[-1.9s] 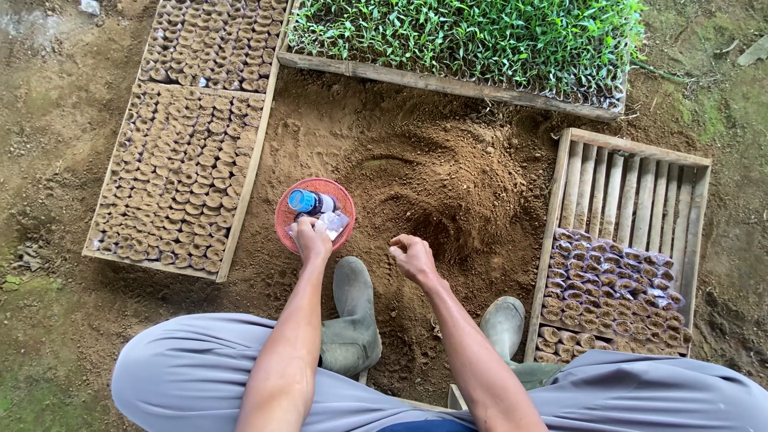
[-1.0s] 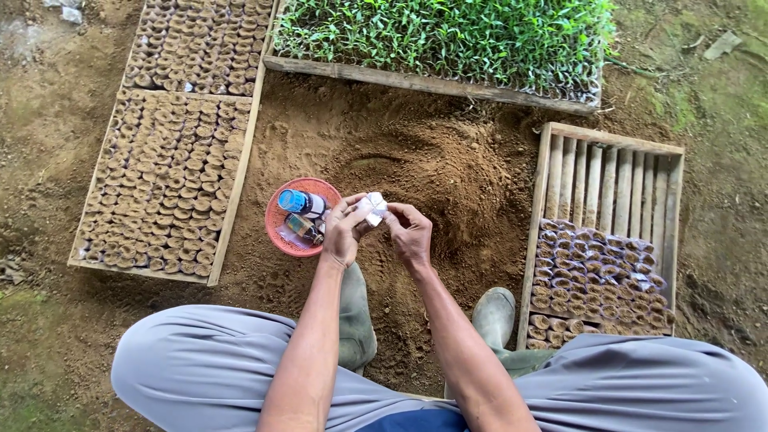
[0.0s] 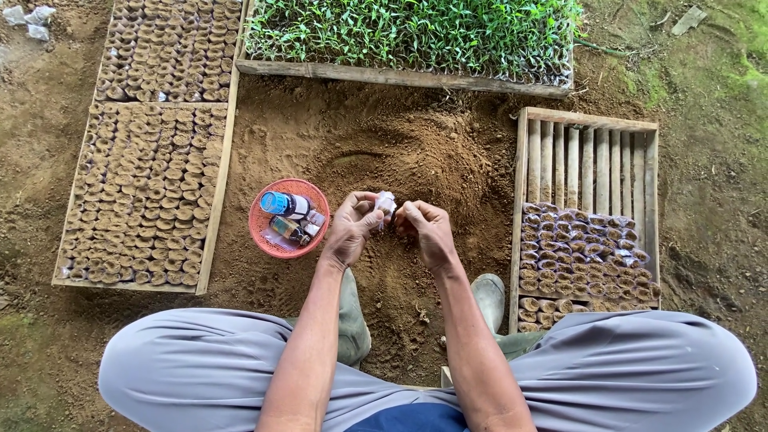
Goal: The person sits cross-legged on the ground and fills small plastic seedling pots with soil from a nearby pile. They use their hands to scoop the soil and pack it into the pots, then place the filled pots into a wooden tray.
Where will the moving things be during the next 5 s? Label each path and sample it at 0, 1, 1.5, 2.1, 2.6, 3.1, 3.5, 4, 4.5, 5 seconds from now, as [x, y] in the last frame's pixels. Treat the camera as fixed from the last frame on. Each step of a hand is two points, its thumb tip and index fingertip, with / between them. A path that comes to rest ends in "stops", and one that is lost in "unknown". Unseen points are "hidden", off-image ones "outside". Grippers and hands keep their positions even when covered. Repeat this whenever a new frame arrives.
bundle of small plastic bags: [384, 205] [386, 213] [386, 212] [387, 212] [386, 214] [314, 216] [308, 224] stops
small plastic seedling bag: hidden hidden hidden hidden hidden [408, 210] [398, 211] [414, 212] [422, 212] [425, 218]
left hand: [381, 210]/[373, 197] [387, 211]/[387, 194] [394, 217]/[387, 196] [397, 219]/[390, 197] [396, 214]/[389, 199] [318, 213]/[303, 207] [334, 215]/[339, 218] [413, 212]/[412, 211] [419, 212]/[419, 210] [420, 211]/[420, 212]
right hand: [406, 203]/[399, 213] [399, 215]/[398, 218] [396, 218]/[396, 220] [399, 215]/[400, 218] [402, 215]/[402, 219] [419, 209]/[419, 214] [415, 211]/[415, 215] [428, 215]/[427, 221] [430, 217]/[426, 215] [446, 212]/[433, 216]

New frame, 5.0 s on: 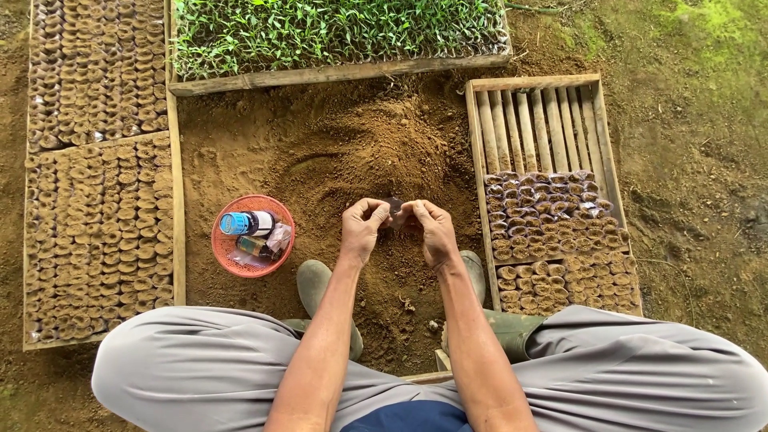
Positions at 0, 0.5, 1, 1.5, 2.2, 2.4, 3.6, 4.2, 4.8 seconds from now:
left hand: [388, 204]/[388, 205] [377, 204]/[373, 205] [406, 221]/[404, 219] [386, 211]/[388, 216] [398, 215]/[398, 221] [391, 211]/[393, 219] [374, 207]/[377, 209] [375, 198]/[377, 202] [382, 193]/[383, 199]
right hand: [414, 201]/[402, 207] [400, 208]/[399, 209] [402, 206]/[403, 214] [395, 209]/[400, 211] [400, 207]/[405, 205] [399, 213]/[402, 210] [405, 194]/[410, 184] [406, 199]/[405, 196] [394, 190]/[389, 184]

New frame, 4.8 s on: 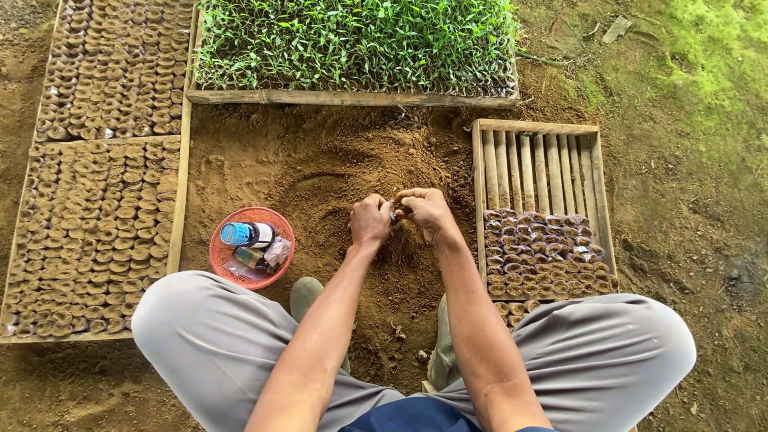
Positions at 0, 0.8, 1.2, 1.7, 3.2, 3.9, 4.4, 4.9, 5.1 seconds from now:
right hand: [402, 201]/[398, 195] [406, 208]/[405, 208] [397, 204]/[398, 207] [402, 211]/[397, 207] [401, 210]/[400, 213] [405, 211]/[410, 203] [404, 216]/[404, 206] stops

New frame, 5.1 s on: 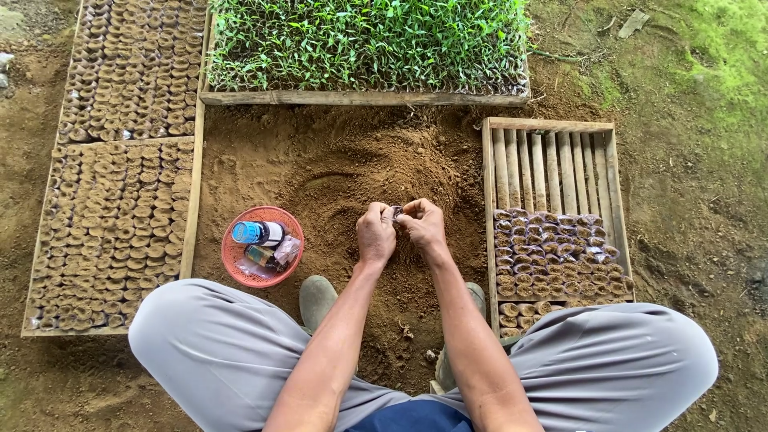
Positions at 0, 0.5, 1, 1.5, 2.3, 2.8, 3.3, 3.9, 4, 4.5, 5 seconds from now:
left hand: [390, 209]/[391, 215] [395, 219]/[393, 203] [392, 206]/[391, 217] [379, 208]/[391, 213] stops
right hand: [399, 215]/[407, 209] [402, 219]/[404, 209] [403, 213]/[406, 211] [401, 212]/[404, 203] [386, 219]/[390, 215] [398, 212]/[399, 212] [390, 210]/[387, 208] [389, 209]/[386, 199] [386, 215]/[383, 198] [393, 201]/[388, 195] [390, 201]/[385, 200]

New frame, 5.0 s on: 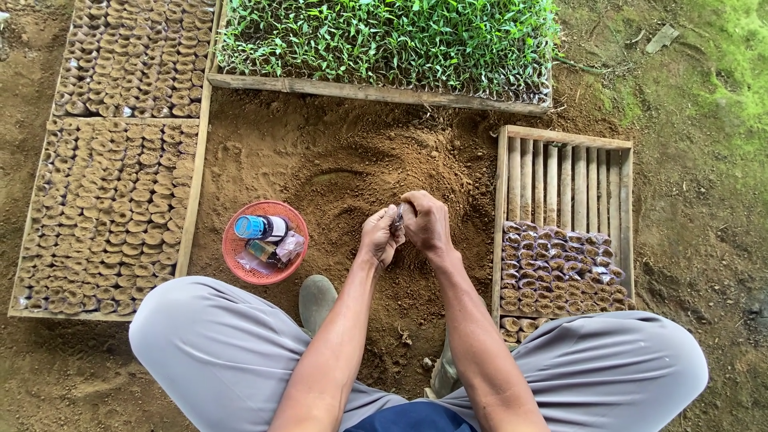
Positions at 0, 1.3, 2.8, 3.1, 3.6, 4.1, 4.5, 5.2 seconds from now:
right hand: [406, 203]/[401, 201] [424, 207]/[426, 199] [396, 211]/[401, 215] [403, 217]/[404, 219] [409, 204]/[408, 206] [406, 210]/[400, 208] [409, 213]/[397, 207] [400, 216]/[404, 222]

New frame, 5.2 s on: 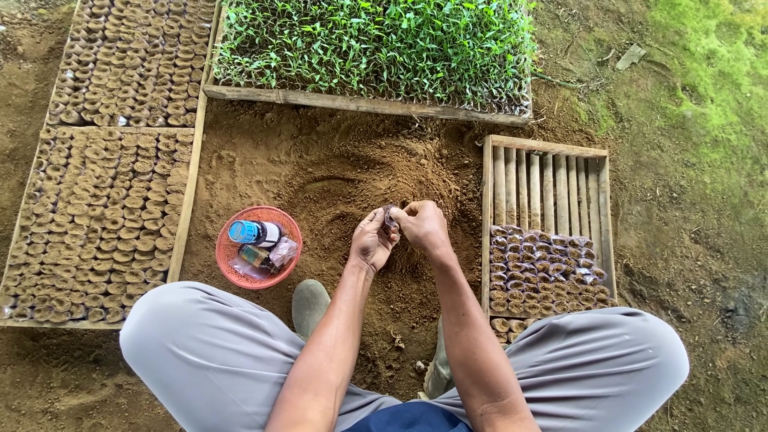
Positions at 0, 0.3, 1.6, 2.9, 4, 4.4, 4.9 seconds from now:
left hand: [380, 209]/[385, 210] [379, 208]/[387, 207] [374, 208]/[385, 207] [375, 208]/[394, 204] [378, 216]/[390, 210] [366, 216]/[381, 211] [367, 210]/[382, 204]
right hand: [394, 218]/[398, 223] [399, 222]/[398, 225] [392, 221]/[394, 224] [387, 223]/[383, 220] [401, 224]/[394, 217] [411, 220]/[417, 213] [411, 228]/[412, 231]

